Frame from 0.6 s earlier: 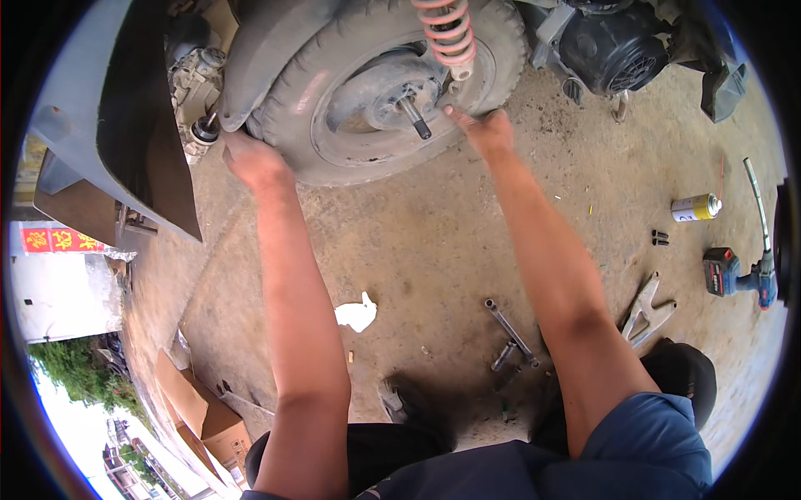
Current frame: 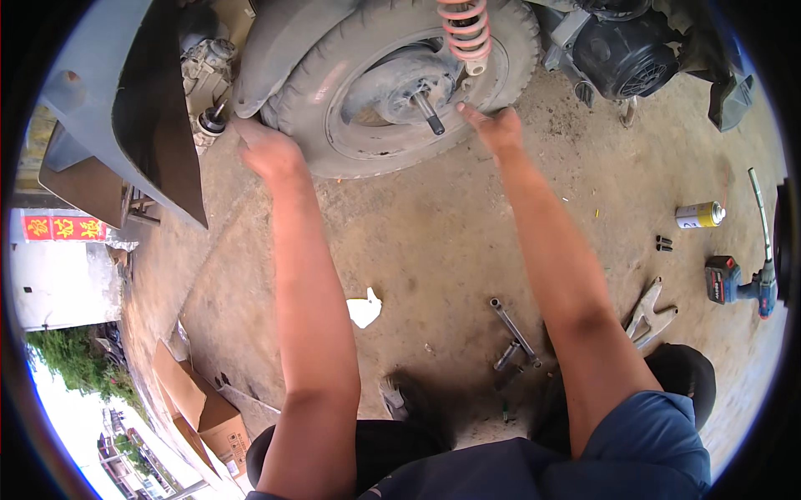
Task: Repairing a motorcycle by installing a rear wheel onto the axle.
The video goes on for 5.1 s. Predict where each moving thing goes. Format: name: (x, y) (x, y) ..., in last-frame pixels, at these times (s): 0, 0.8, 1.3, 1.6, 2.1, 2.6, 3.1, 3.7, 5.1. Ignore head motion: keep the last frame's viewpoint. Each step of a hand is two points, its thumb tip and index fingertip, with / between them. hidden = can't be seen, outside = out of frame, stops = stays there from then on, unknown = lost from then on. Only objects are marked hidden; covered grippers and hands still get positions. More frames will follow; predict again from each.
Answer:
left hand: (230, 114)/(254, 112) (232, 111)/(255, 104) (230, 109)/(254, 103) (248, 133)/(268, 118) (312, 120)/(263, 126) (319, 118)/(267, 120) (316, 119)/(267, 119) (318, 118)/(267, 118) (321, 112)/(266, 115)
right hand: (456, 110)/(489, 115) (457, 109)/(488, 114) (455, 113)/(491, 117) (478, 87)/(510, 72) (477, 88)/(508, 66) (477, 88)/(512, 74) (475, 88)/(516, 78) (476, 86)/(508, 75) (474, 86)/(516, 82)

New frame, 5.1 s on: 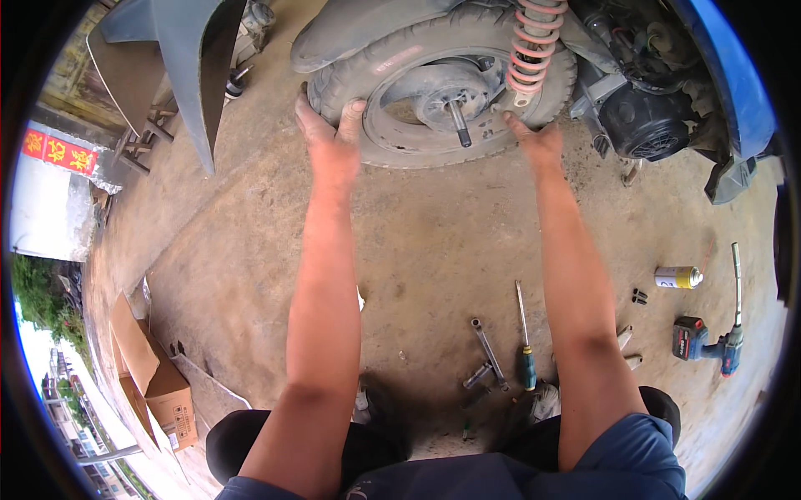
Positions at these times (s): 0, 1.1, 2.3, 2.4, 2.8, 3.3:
left hand: (366, 99)/(306, 86) (366, 99)/(311, 86) (301, 148)/(300, 143) (296, 147)/(300, 143) (319, 170)/(323, 172) (331, 148)/(327, 149)
right hand: (505, 115)/(542, 121) (505, 110)/(539, 123) (448, 138)/(451, 159) (453, 139)/(459, 158) (521, 94)/(573, 88) (424, 172)/(435, 182)

